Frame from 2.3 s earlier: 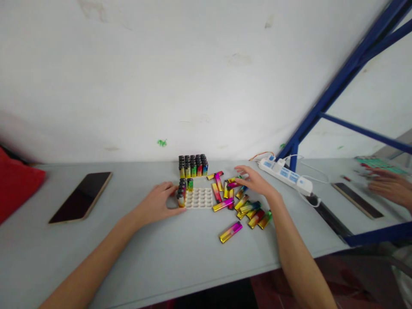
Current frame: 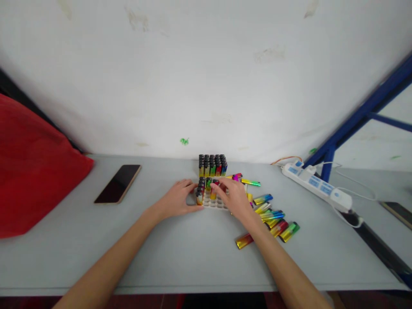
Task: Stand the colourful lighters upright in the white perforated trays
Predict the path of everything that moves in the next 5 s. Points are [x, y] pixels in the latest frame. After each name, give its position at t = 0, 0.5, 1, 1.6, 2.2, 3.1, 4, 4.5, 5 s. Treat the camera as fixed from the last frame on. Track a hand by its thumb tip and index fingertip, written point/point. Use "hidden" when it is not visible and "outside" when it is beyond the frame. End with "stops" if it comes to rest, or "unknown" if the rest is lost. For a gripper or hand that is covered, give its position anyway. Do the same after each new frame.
magenta and gold lighter: [236, 179] [236, 179] [236, 179] [238, 175] [226, 185] [216, 191] [208, 187] stops
green and gold lighter: [251, 182] [251, 182] [251, 182] [251, 182] [251, 182] [251, 182] [251, 182] [253, 171] [232, 181]
right hand: [211, 183]/[213, 188] [207, 188]/[214, 194] [243, 177]/[245, 179] [231, 172]/[232, 174] [215, 180]/[223, 193] [213, 184]/[217, 195] [257, 181]/[254, 175] [252, 169]/[255, 170] [222, 173]/[224, 184]

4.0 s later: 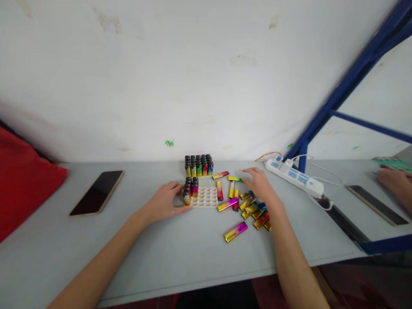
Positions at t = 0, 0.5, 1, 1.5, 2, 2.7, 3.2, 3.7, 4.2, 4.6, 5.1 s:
green and gold lighter: [236, 179] [237, 168] [218, 179] [215, 182] [200, 192] [196, 192] stops
blue and gold lighter: [258, 207] [258, 207] [258, 207] [258, 207] [258, 207] [253, 206] [250, 205] [221, 180] [211, 184] stops
right hand: [243, 178]/[241, 173] [236, 167]/[240, 167] [208, 173]/[210, 184] [207, 178]/[211, 188] [198, 189]/[205, 197] [236, 176]/[234, 182] [252, 205]/[255, 206] [225, 170]/[226, 166] [211, 169]/[207, 174] [202, 179]/[203, 190] [200, 180]/[204, 190]

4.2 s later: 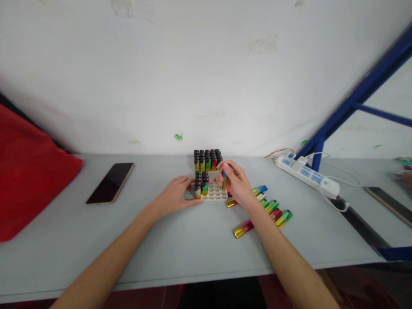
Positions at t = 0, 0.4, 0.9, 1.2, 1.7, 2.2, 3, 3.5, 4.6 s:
blue and gold lighter: [224, 179] [223, 180] [221, 180] [217, 185] [205, 190] [204, 194] stops
silver and gold lighter: [242, 185] [242, 185] [242, 185] [242, 185] [242, 185] [242, 185] [231, 171] [230, 175] [225, 177]
right hand: [223, 164]/[218, 169] [212, 174]/[212, 185] [210, 174]/[213, 185] [210, 178]/[216, 188] [200, 196]/[209, 197] [243, 164]/[246, 177] [231, 168]/[231, 170] [222, 172]/[228, 185] [218, 177]/[223, 184]

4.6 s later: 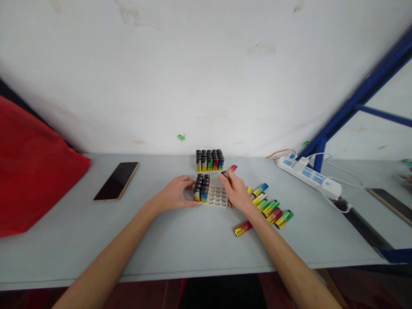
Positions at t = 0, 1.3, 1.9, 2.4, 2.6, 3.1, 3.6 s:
silver and gold lighter: [226, 176] [212, 179] stops
blue and gold lighter: [260, 190] [260, 190] [260, 190] [255, 173] [253, 165] [225, 172] [234, 175]
right hand: [219, 176]/[224, 184] [211, 184]/[213, 186] [265, 173]/[267, 175] [251, 176]/[251, 171] [249, 167]/[248, 167] [221, 176]/[230, 188] [224, 179]/[231, 190]

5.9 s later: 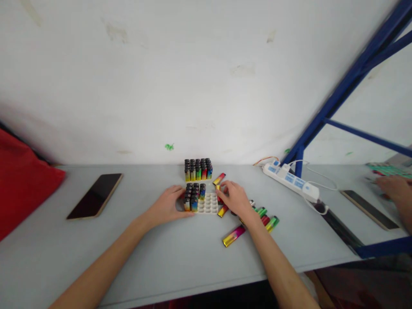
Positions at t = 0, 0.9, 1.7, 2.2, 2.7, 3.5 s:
red and gold lighter: [220, 194] [221, 185] [219, 187] [221, 193] [214, 193] [202, 195]
left hand: [194, 214]/[187, 201] [188, 209]/[181, 197] [195, 212]/[189, 199] unknown
right hand: [218, 189]/[220, 187] [219, 188]/[218, 183] [219, 177]/[215, 187] [217, 181]/[221, 198] [210, 186]/[212, 189] [200, 194]/[203, 198]

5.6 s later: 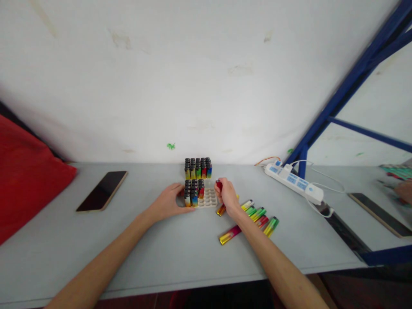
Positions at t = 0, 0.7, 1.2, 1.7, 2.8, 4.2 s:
red and gold lighter: [220, 185] [224, 184] [220, 184] [202, 195] stops
magenta and gold lighter: [221, 210] [221, 210] [221, 210] [221, 210] [222, 187] [216, 186]
right hand: [217, 174]/[219, 191] [223, 177]/[224, 183] [218, 174]/[218, 180] [202, 194]/[203, 195] [221, 189]/[225, 186] [210, 185]/[211, 191]

